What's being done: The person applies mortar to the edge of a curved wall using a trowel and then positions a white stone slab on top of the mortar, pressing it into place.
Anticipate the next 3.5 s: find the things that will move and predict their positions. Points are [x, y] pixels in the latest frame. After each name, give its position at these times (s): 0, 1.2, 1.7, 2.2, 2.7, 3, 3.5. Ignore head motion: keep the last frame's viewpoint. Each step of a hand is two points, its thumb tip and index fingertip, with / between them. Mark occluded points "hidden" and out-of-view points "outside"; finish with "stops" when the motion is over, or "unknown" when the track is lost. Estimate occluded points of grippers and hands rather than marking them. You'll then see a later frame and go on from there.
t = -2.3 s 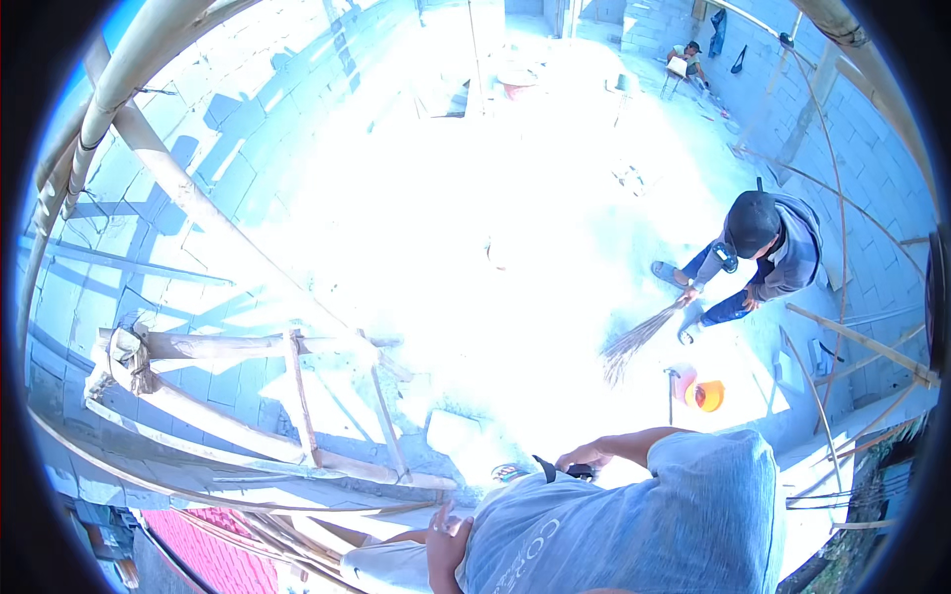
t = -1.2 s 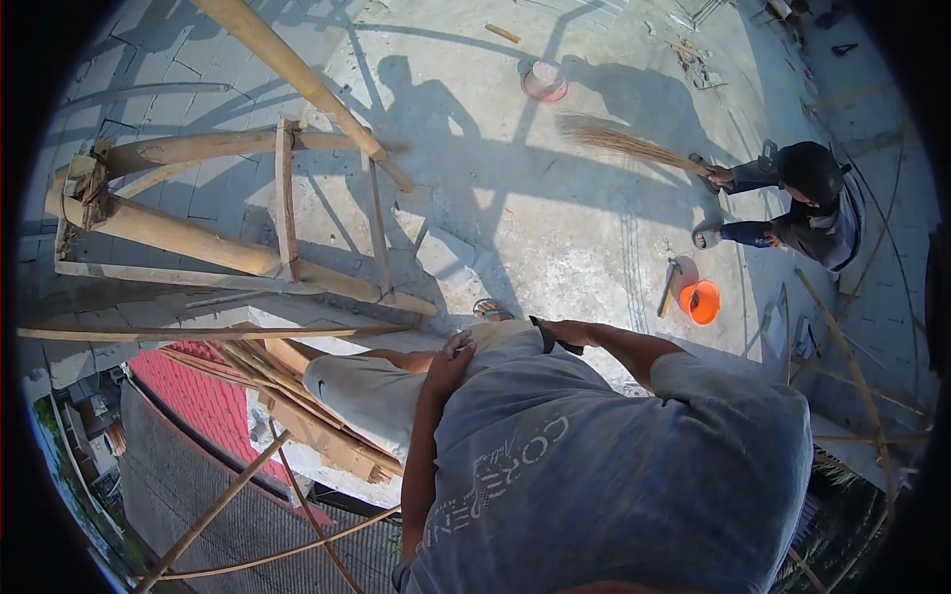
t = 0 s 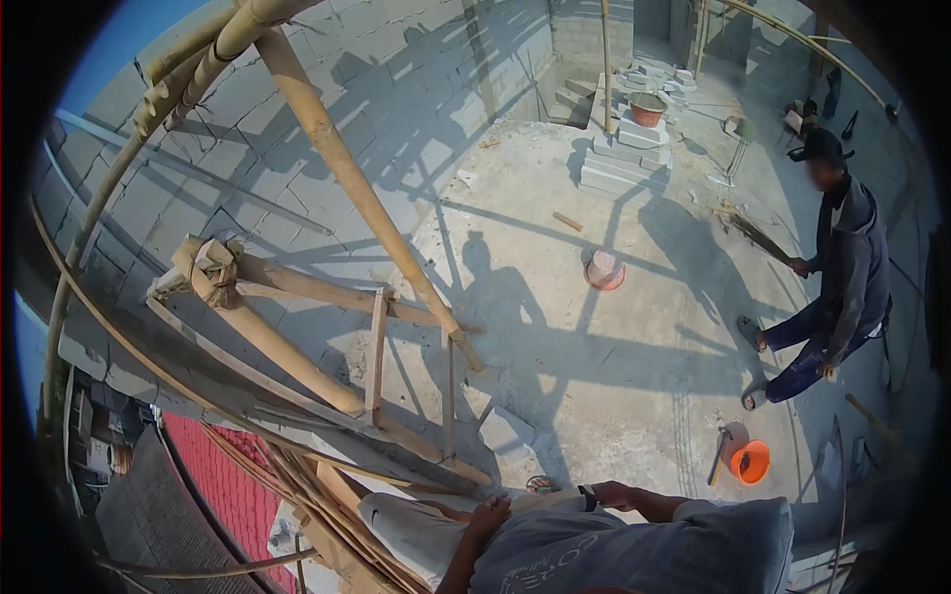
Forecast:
left hand: [511, 504]/[508, 494] [471, 452]/[466, 445] [392, 437]/[386, 428] [319, 404]/[297, 384] [235, 461]/[228, 436] [180, 454]/[183, 431] [176, 427]/[181, 397]

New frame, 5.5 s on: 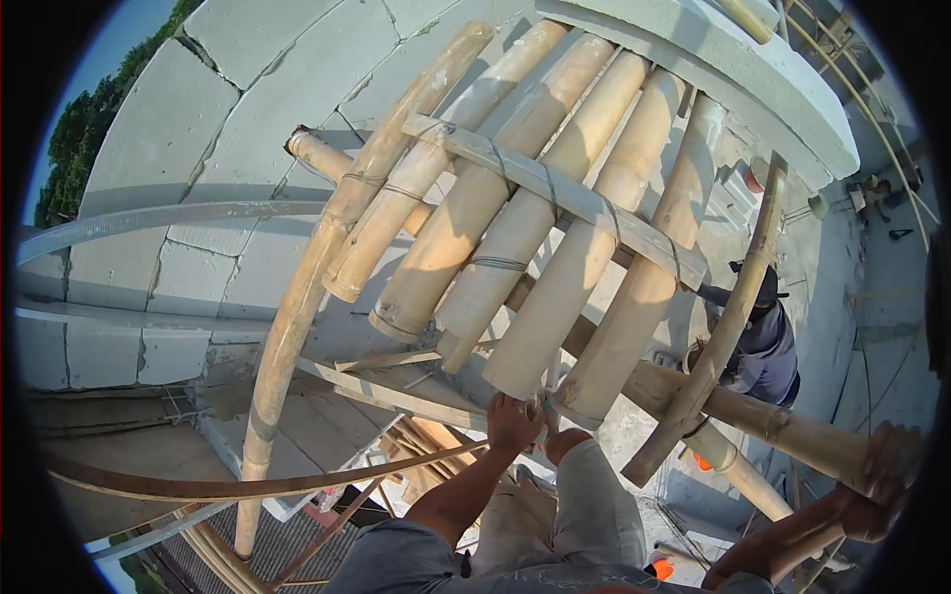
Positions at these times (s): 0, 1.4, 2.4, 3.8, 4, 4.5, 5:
left hand: [536, 407]/[526, 389] [578, 442]/[564, 409] [569, 325]/[510, 254] [416, 226]/[355, 210] [421, 241]/[345, 227] [432, 235]/[356, 230] [423, 234]/[365, 210]

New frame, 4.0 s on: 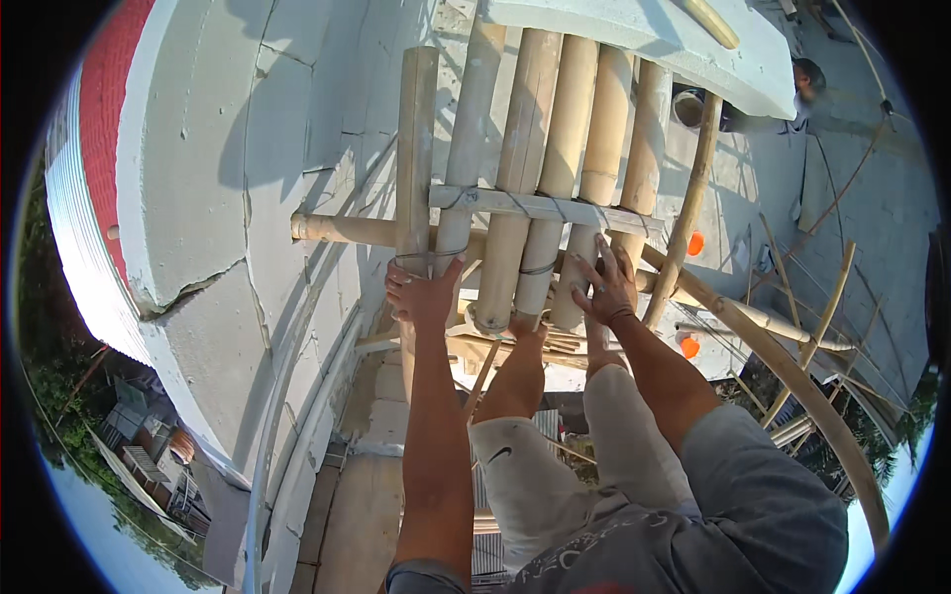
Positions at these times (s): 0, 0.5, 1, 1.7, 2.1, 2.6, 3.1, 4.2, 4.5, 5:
left hand: [461, 256]/[387, 266] [465, 246]/[390, 258] [459, 251]/[393, 245] [508, 334]/[483, 299] [466, 348]/[454, 334] [488, 339]/[483, 319] [477, 281]/[465, 255] [153, 157]/[152, 187] [158, 154]/[155, 190] [157, 161]/[161, 190]
right hand: [575, 286]/[573, 255] [517, 274]/[537, 239] [424, 249]/[442, 212] [331, 318]/[339, 253] [330, 376]/[326, 312] [345, 341]/[350, 289] [339, 318]/[342, 273] [386, 246]/[373, 219] [382, 231]/[406, 217] [371, 237]/[388, 219]

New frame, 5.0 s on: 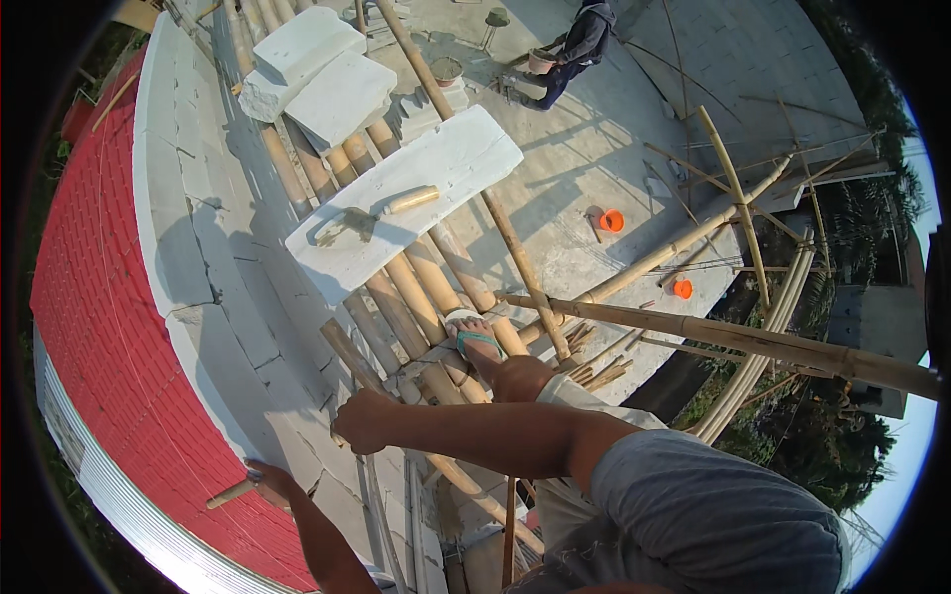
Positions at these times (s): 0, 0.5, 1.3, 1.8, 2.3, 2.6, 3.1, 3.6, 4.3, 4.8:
right hand: [362, 439]/[363, 429] [362, 433]/[359, 425] [359, 442]/[351, 434] [355, 434]/[350, 429] [357, 435]/[353, 429] [358, 437]/[352, 429] [364, 440]/[353, 431] [366, 441]/[359, 432] [351, 421]/[351, 403] [360, 439]/[354, 420]

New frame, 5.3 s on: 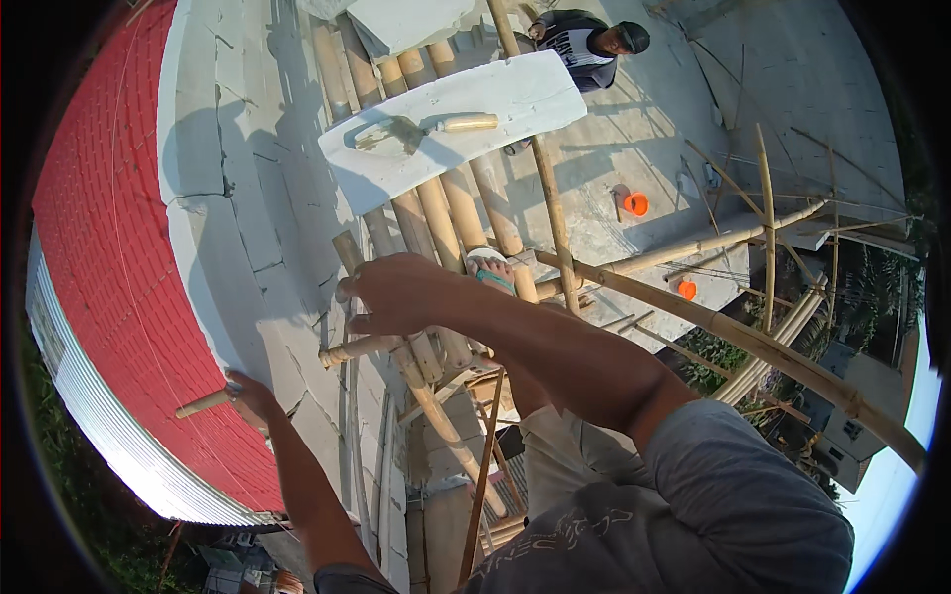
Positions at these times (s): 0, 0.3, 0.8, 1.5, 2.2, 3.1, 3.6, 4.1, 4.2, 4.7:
bucket of mortar: [673, 62] [673, 62] [673, 62] [673, 62] [591, 181] [393, 261] [408, 281] stops
wooden-handled trowel: [423, 131] [423, 131] [423, 131] [423, 131] [423, 131] [423, 131] [423, 131] [447, 110] [439, 111] [417, 269]
left hand: [228, 362]/[228, 379] [228, 361]/[229, 379] [218, 377]/[214, 390] [212, 395]/[206, 400] [216, 391]/[215, 400] [221, 380]/[225, 391] [224, 365]/[221, 386] [232, 366]/[232, 382] [232, 371]/[233, 384] [237, 356]/[235, 369]
right hand: [362, 317]/[358, 293] [494, 181]/[499, 168] [593, 156]/[606, 161] [621, 137]/[636, 130] [641, 177]/[638, 185] [440, 241]/[463, 254] [421, 187]/[423, 173] [465, 136]/[467, 118] [452, 151]/[457, 137] [443, 271]/[439, 240]

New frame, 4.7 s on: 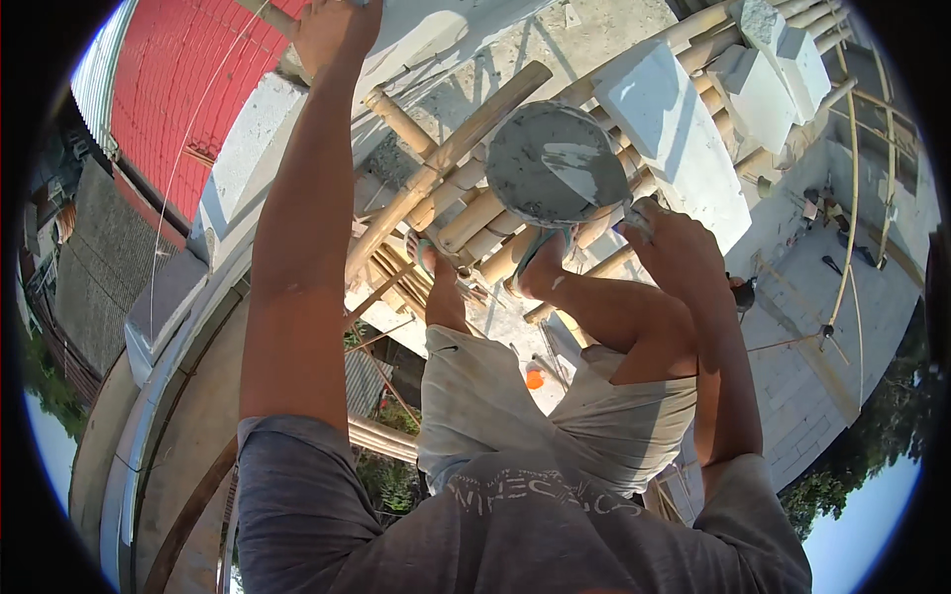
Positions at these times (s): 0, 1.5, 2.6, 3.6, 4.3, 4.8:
wooden-handled trowel: [599, 187] [205, 240] [198, 243] [198, 236] [309, 94] [454, 58]
left hand: outside [405, 325]/[409, 320] [398, 324]/[408, 320] [388, 320]/[400, 316] [385, 319]/[392, 313] [381, 306]/[389, 301]
right hand: [632, 225]/[645, 208] [229, 264]/[242, 232] [220, 275]/[233, 236] [213, 263]/[230, 221] [318, 146]/[333, 139] [444, 105]/[466, 102]

